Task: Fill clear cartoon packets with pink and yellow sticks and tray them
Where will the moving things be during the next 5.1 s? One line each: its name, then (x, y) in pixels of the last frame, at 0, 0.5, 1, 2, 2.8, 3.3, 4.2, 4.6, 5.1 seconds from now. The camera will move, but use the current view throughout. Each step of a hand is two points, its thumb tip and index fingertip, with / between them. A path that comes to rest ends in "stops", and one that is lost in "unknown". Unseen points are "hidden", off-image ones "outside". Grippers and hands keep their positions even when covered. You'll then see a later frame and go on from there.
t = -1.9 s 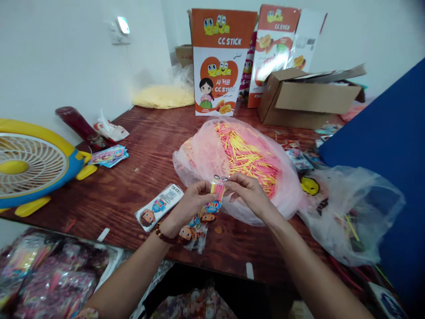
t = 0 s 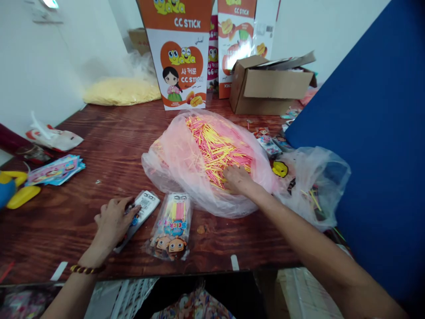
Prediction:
clear cartoon packet: (138, 215) (140, 214) (136, 218) (183, 219) (197, 213) (199, 211) (208, 213) (214, 209) (217, 200)
bunch of yellow sticks: hidden hidden (230, 164) (232, 170) (232, 176) (238, 174) (229, 175) (260, 162) (234, 176)
left hand: (137, 203)/(133, 199) (141, 204)/(137, 200) (135, 200)/(135, 202) (188, 195)/(185, 196) (207, 191)/(200, 192) (213, 190)/(206, 192) (222, 194)/(217, 203) (225, 193)/(223, 201) (226, 187)/(225, 191)
right hand: (224, 180)/(224, 177) (231, 179)/(228, 179) (227, 172)/(230, 173) (228, 174)/(226, 178) (229, 171)/(227, 175) (234, 164)/(234, 169) (226, 180)/(232, 184) (259, 154)/(257, 151) (231, 170)/(225, 168)

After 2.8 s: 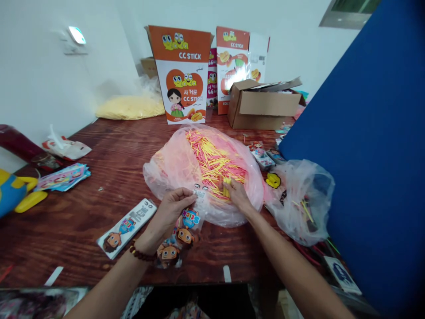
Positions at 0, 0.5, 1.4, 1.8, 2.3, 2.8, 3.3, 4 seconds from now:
clear cartoon packet: (191, 219) (193, 217) (202, 220) (207, 217) (210, 208) (214, 204) (204, 199) (193, 201)
bunch of yellow sticks: (226, 186) (232, 184) (220, 184) (243, 171) (223, 185) (215, 197) (201, 192) (190, 193)
left hand: (199, 198)/(194, 199) (205, 197)/(199, 199) (214, 201)/(209, 210) (216, 200)/(215, 208) (216, 195)/(216, 198) (214, 190)/(217, 192) (201, 185)/(206, 184) (194, 203)/(194, 204)
right hand: (224, 181)/(222, 185) (228, 174)/(228, 179) (218, 188)/(223, 192) (243, 165)/(242, 163) (221, 179)/(216, 177) (218, 177)/(209, 175) (232, 172)/(227, 174) (194, 195)/(203, 201)

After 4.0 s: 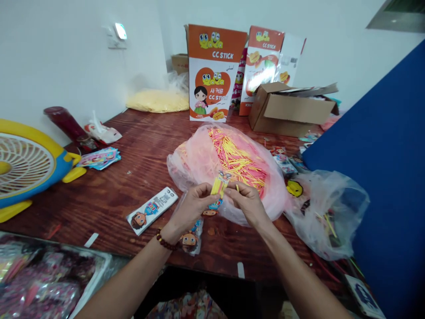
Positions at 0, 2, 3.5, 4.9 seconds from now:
clear cartoon packet: (216, 195) (192, 226) stops
clear cartoon packet: hidden (158, 205) (208, 213) (227, 210)
bunch of yellow sticks: (218, 187) (196, 204) stops
left hand: (222, 196)/(220, 198) (163, 194)/(161, 196) (216, 194)/(210, 194) (241, 196)/(235, 201)
right hand: (224, 189)/(230, 196) (234, 190)/(234, 186) (242, 188)/(241, 187) (244, 187)/(249, 191)

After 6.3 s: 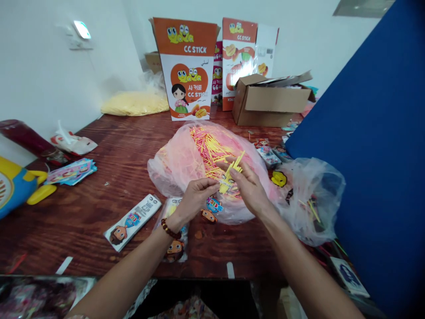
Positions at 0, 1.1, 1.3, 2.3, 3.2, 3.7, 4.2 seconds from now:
clear cartoon packet: (215, 202) (208, 191) (202, 200) (163, 221) (172, 228) (152, 247) outside
stack of filled cartoon packets: (174, 237) (174, 237) (174, 237) (174, 237) (172, 234) (155, 251) outside
bunch of yellow sticks: (231, 172) (214, 181) (207, 187) (169, 203) (175, 213) (159, 241) (65, 310)
left hand: (223, 186)/(223, 188) (208, 177)/(210, 174) (212, 197)/(213, 190) (161, 209)/(164, 204) (178, 225)/(177, 217) (157, 262)/(148, 230) outside/(62, 289)
right hand: (230, 168)/(225, 161) (223, 170)/(226, 173) (215, 173)/(220, 177) (172, 204)/(180, 208) (176, 224)/(180, 218) (169, 247)/(171, 232) outside/(72, 274)

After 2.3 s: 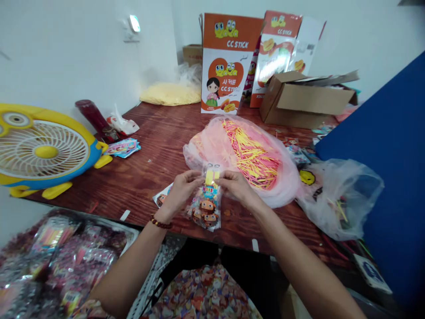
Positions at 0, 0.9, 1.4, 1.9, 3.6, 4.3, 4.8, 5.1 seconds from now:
clear cartoon packet: (210, 191) (209, 201) (199, 209) (133, 243) outside outside outside hidden
stack of filled cartoon packets: (205, 210) (208, 207) (202, 213) (142, 242) outside outside outside hidden
bunch of yellow sticks: (212, 179) (209, 191) (201, 208) (140, 239) outside outside hidden hidden
left hand: (208, 182)/(207, 179) (213, 200)/(211, 194) (205, 220)/(193, 198) (143, 257)/(137, 225) outside outside outside outside
right hand: (214, 180)/(219, 185) (211, 199)/(211, 196) (209, 214)/(208, 204) (141, 244)/(140, 218) outside (38, 318)/(37, 316) (106, 279)/(100, 283) (132, 253)/(127, 256)

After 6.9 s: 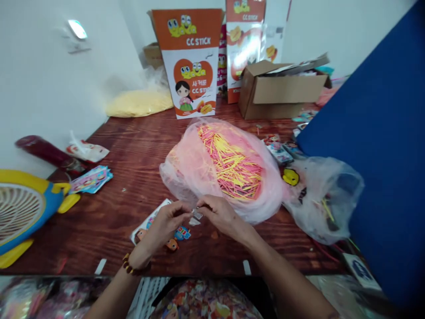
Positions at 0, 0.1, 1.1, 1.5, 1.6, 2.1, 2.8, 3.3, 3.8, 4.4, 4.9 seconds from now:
clear cartoon packet: (184, 230) (193, 229) (206, 231) (205, 233) (206, 234) (208, 235) (207, 232) (206, 232) (206, 231) (207, 233) (206, 227)
bunch of pink and yellow sticks: hidden hidden hidden hidden hidden (245, 171) (240, 183) (235, 188) (245, 184) (245, 186) (241, 184)
left hand: (193, 214)/(191, 218) (200, 214)/(198, 220) (208, 216)/(209, 227) (207, 219)/(208, 228) (207, 219)/(207, 230) (210, 220)/(211, 231) (206, 219)/(209, 226) (207, 219)/(209, 224) (206, 218)/(208, 225) (206, 220)/(208, 226) (207, 214)/(209, 219)
right hand: (198, 209)/(196, 212) (205, 210)/(203, 213) (251, 167)/(249, 169) (250, 170)/(248, 171) (251, 171)/(248, 172) (244, 173)/(244, 177) (236, 183)/(235, 186) (233, 188)/(233, 189) (241, 185)/(240, 187) (243, 187)/(241, 189) (239, 185)/(239, 186)

